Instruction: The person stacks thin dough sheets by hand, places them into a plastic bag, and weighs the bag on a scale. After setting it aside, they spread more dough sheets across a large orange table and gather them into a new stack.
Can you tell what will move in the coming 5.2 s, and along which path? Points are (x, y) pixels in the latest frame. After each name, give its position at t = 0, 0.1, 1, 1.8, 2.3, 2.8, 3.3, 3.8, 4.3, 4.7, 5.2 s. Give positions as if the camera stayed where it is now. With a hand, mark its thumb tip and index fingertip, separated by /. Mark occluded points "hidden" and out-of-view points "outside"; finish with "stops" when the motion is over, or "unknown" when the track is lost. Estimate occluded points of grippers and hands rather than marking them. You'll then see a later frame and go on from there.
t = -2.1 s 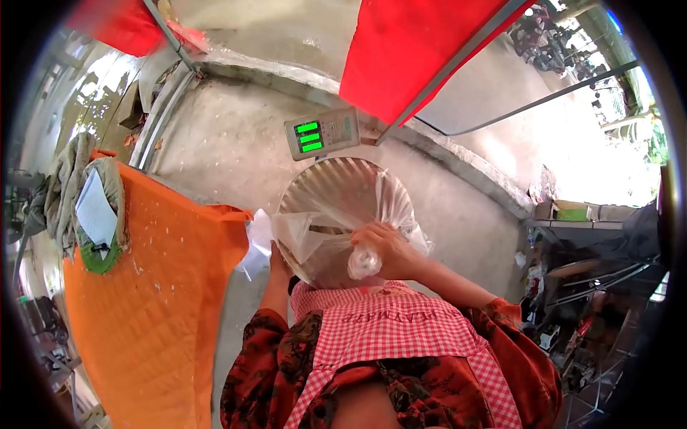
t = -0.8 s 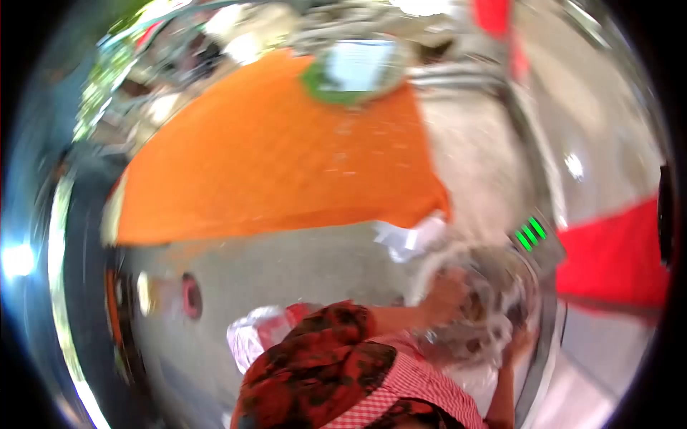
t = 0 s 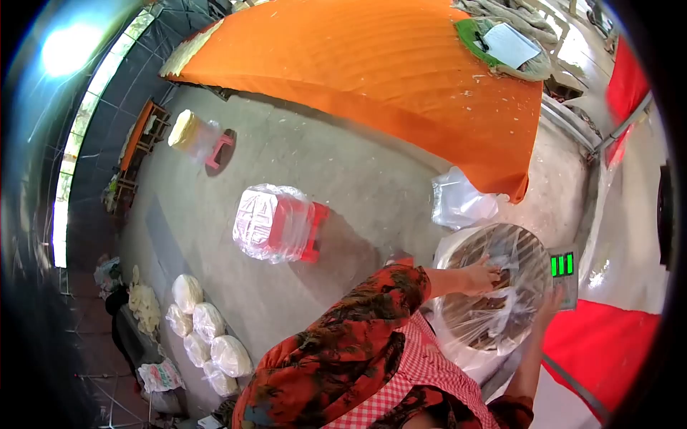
clear plastic bag: (488, 292) (494, 286) (495, 289) (500, 280) (482, 283) (476, 299) (450, 310) (441, 264) (445, 255) (445, 255) hidden
left hand: (482, 297)/(493, 287) (486, 291)/(493, 281) (441, 265)/(458, 249) (491, 200)/(482, 201) (474, 203)/(472, 208) (454, 238)/(468, 227) (426, 300)/(437, 294) (422, 281)/(428, 280) (295, 277)/(296, 279) (259, 211)/(261, 211) (234, 177)/(236, 177)
right hand: (551, 290)/(558, 283) (523, 305)/(539, 288) (493, 324)/(518, 315) (548, 279)/(547, 281) (536, 280)/(535, 284) (542, 335)/(552, 324) (477, 365)/(478, 357) (460, 361)/(464, 350) (416, 314)/(417, 310) (380, 185)/(381, 188) (253, 66)/(253, 63)

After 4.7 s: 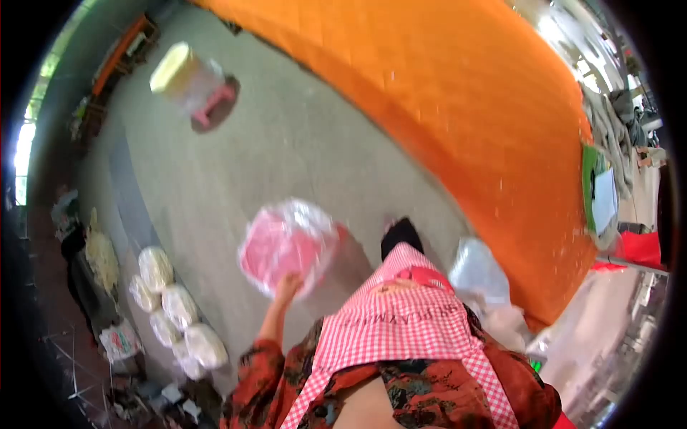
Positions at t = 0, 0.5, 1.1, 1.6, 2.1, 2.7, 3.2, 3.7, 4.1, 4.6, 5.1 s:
left hand: (300, 281)/(300, 278) (260, 214)/(263, 214) (199, 58)/(200, 59) (179, 44)/(178, 44) (171, 38)/(172, 38) (166, 6)/(168, 6) outside outside outside outside outside
right hand: (453, 300)/(452, 298) (333, 38)/(333, 32) (329, 27)/(336, 24) outside outside outside outside outside outside outside outside

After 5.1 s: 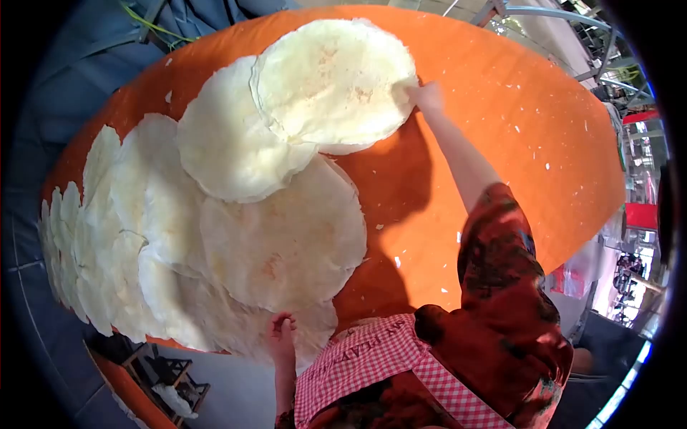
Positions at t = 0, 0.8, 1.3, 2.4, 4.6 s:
stack of thin dough sheets: (334, 84) (434, 243) stops
thin round dough sheet: (238, 134) (253, 129) (282, 254) hidden hidden
thin round dough sheet: (284, 236) (284, 236) hidden (279, 248) (348, 391)
thin round dough sheet: (274, 327) (274, 327) (274, 327) (269, 311) hidden
left hand: (286, 321)/(287, 315) (221, 181)/(226, 182) (268, 316)/(268, 320) (273, 362)/(274, 352) (314, 366)/(326, 358)
right hand: (407, 92)/(414, 92) (468, 291)/(467, 287) (402, 304)/(363, 300) (343, 295)/(345, 293) outside

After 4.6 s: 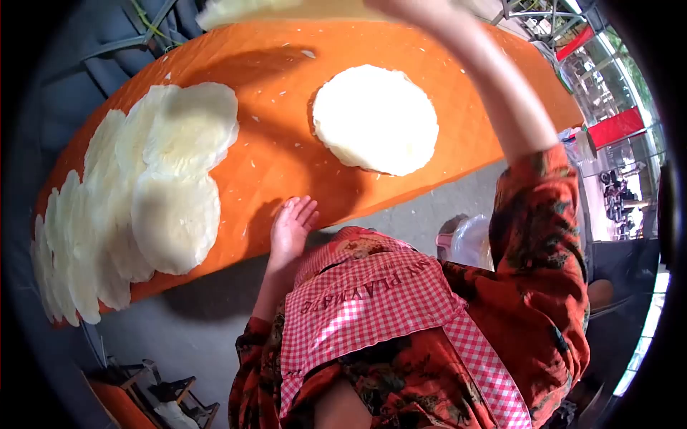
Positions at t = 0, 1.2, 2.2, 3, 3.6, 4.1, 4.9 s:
left hand: (286, 203)/(298, 199) (342, 139)/(343, 142) (358, 145)/(340, 137) (354, 142)/(352, 140) (346, 144)/(345, 143) (339, 134)/(341, 133) (334, 130)/(334, 133)
right hand: outside (384, 159)/(378, 142) (378, 132)/(379, 136) (384, 134)/(380, 125) (397, 88)/(391, 88) (376, 128)/(377, 129) (344, 152)/(349, 129)

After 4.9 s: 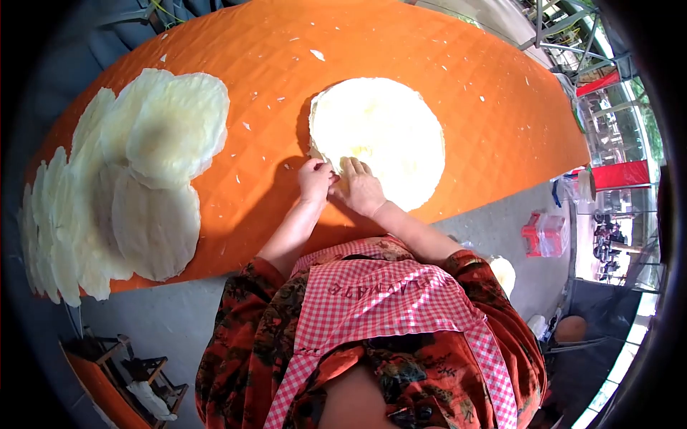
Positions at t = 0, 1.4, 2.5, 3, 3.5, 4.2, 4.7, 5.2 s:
stack of thin dough sheets: (377, 143) (383, 142) (354, 123) (351, 144) (350, 142) (346, 141) (346, 151) (354, 147)
left hand: (331, 161)/(331, 163) (339, 153)/(334, 152) (295, 151)/(301, 145) (318, 173)/(309, 167) (298, 171)/(297, 174) (294, 164)/(295, 167) (289, 173)/(285, 173) (301, 174)/(300, 175)
right hand: (338, 187)/(348, 163) (352, 196)/(366, 159) (431, 108)/(424, 98) (409, 145)/(415, 133) (324, 197)/(325, 169) (300, 174)/(306, 164) (376, 64)/(368, 61) (337, 165)/(333, 162)

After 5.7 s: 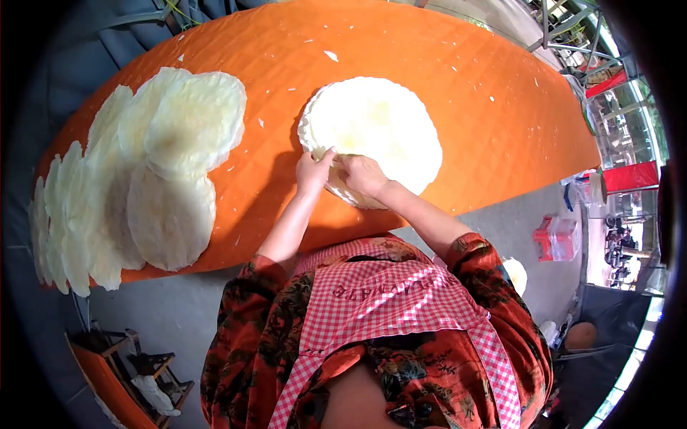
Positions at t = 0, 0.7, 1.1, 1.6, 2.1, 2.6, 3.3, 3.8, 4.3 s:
left hand: (333, 151)/(324, 157) (322, 158)/(315, 156) (336, 149)/(331, 143) (333, 147)/(318, 142) (345, 170)/(340, 163) (347, 162)/(342, 162) (325, 185)/(325, 184) (348, 190)/(348, 189) (350, 189)/(353, 184)
right hand: (344, 169)/(340, 161) (384, 227)/(383, 230) (383, 228)/(378, 228) (429, 176)/(419, 175) (422, 173)/(422, 169) (361, 197)/(366, 164) (358, 184)/(358, 160) (370, 173)/(365, 161) (357, 185)/(360, 163)

